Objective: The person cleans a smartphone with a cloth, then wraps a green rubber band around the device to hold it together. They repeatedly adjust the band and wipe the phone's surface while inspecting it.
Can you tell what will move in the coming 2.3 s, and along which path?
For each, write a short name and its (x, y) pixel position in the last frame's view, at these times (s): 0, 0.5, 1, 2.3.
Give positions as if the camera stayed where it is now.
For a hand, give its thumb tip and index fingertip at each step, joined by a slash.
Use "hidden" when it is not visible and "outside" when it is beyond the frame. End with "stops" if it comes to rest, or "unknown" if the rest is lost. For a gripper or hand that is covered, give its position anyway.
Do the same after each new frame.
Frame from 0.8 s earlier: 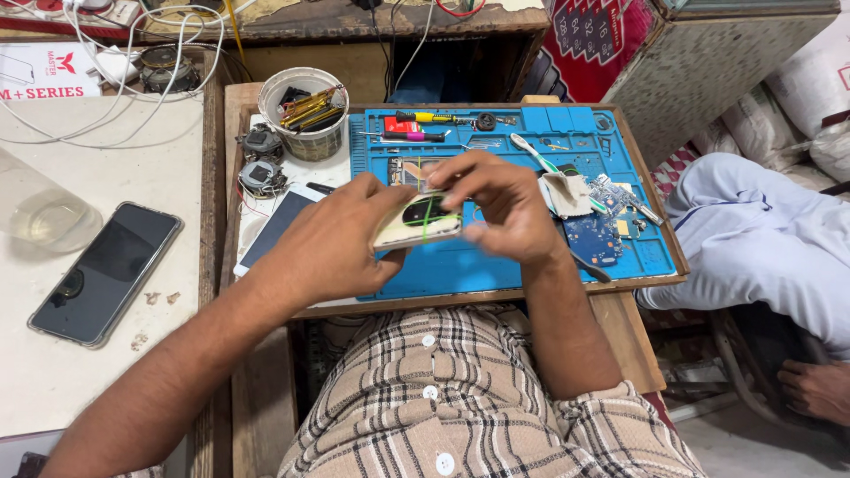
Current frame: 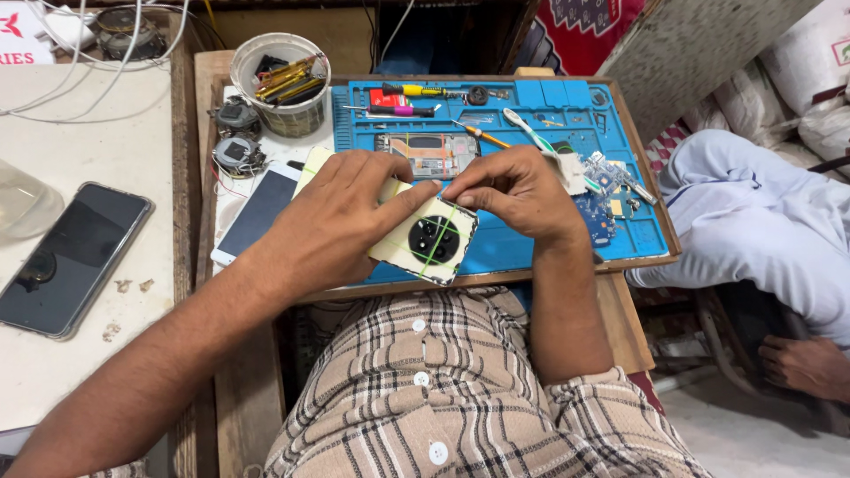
cream smartphone wrapped in green rubber bands: (389, 220) (391, 222) (394, 196) (387, 191)
left hand: (373, 233)/(427, 184) (396, 249)/(425, 185) (394, 233)/(412, 143) (417, 237)/(399, 171)
right hand: (463, 200)/(454, 190) (448, 198)/(444, 193) (458, 185)/(454, 153) (389, 258)/(423, 170)

